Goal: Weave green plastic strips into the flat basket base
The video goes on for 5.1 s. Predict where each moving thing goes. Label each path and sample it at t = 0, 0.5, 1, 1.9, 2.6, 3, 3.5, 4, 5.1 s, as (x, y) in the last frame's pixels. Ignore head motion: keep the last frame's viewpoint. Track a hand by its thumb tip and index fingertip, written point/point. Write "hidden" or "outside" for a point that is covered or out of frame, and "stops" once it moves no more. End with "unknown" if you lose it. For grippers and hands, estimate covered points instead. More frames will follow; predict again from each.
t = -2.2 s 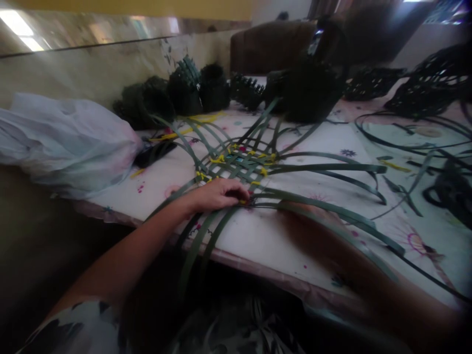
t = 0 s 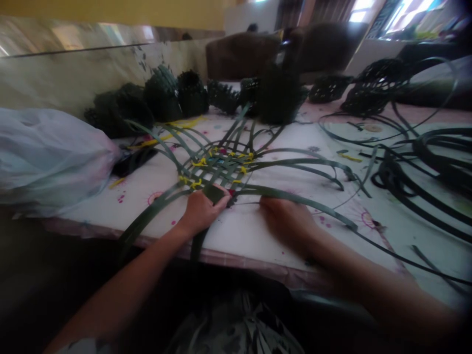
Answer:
long thin green plastic weaving strip: (313, 214) (325, 218) (302, 141) (287, 142) (278, 145) (278, 138) (281, 135) (285, 126) (304, 116)
right hand: (269, 206)/(264, 211) (278, 214)/(270, 216) (257, 178)/(260, 183) (257, 190)/(243, 189) (238, 192)/(234, 197) (237, 194)/(236, 197) (238, 195)/(234, 196) (236, 189)/(235, 193) (243, 193)/(244, 201)

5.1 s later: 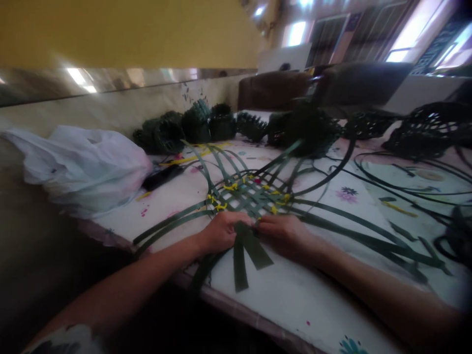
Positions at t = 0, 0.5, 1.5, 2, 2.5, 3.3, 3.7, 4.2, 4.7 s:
green woven basket base with yellow ties: (248, 199) (268, 196) (269, 198) (267, 200) (267, 198) (264, 199) (265, 198) (262, 194) (261, 195)
long thin green plastic weaving strip: (343, 162) (391, 176) (396, 180) (398, 175) (392, 182) (412, 188) (409, 188) (403, 185) (406, 193)
left hand: (252, 232)/(254, 235) (253, 219)/(255, 221) (257, 225)/(261, 227) (259, 223)/(266, 226) (261, 225)/(270, 227) (261, 226)/(270, 227) (262, 226)/(268, 229) (259, 224)/(263, 224) (259, 228)/(262, 232)
right hand: (264, 230)/(264, 239) (269, 229)/(263, 230) (268, 227)/(260, 224) (277, 225)/(277, 231) (296, 249)/(287, 246) (309, 259)/(300, 238) (293, 230)/(286, 225) (273, 210)/(275, 213) (274, 214)/(283, 216)

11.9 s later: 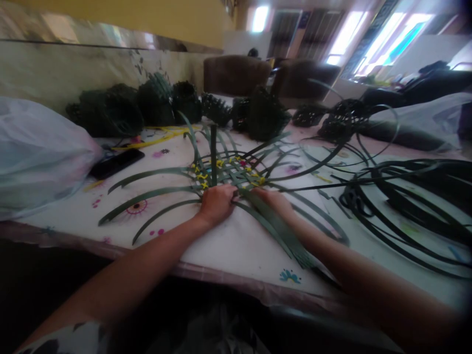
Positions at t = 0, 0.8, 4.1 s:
long thin green plastic weaving strip: (336, 151) (334, 154) (367, 174)
left hand: (233, 197)/(233, 201) (234, 197)/(235, 200) (243, 193)/(244, 192)

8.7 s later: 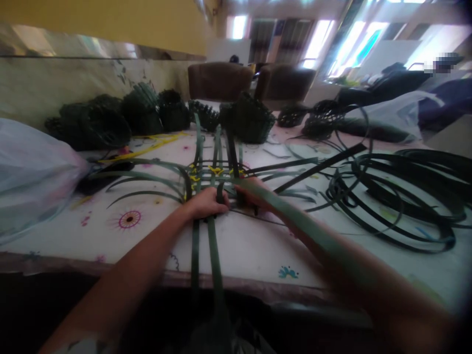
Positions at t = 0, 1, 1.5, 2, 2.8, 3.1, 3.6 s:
long thin green plastic weaving strip: (339, 195) (345, 197) (348, 194) (350, 199) (345, 212) (343, 212) (324, 218)
left hand: (226, 209)/(228, 208) (241, 206)/(241, 202) (238, 207)/(238, 205) (233, 211)/(231, 211) (220, 216)/(226, 215) (204, 217)/(217, 213) (204, 211)/(210, 216)
right hand: (233, 186)/(241, 194) (236, 187)/(240, 195) (242, 205)/(242, 210) unknown

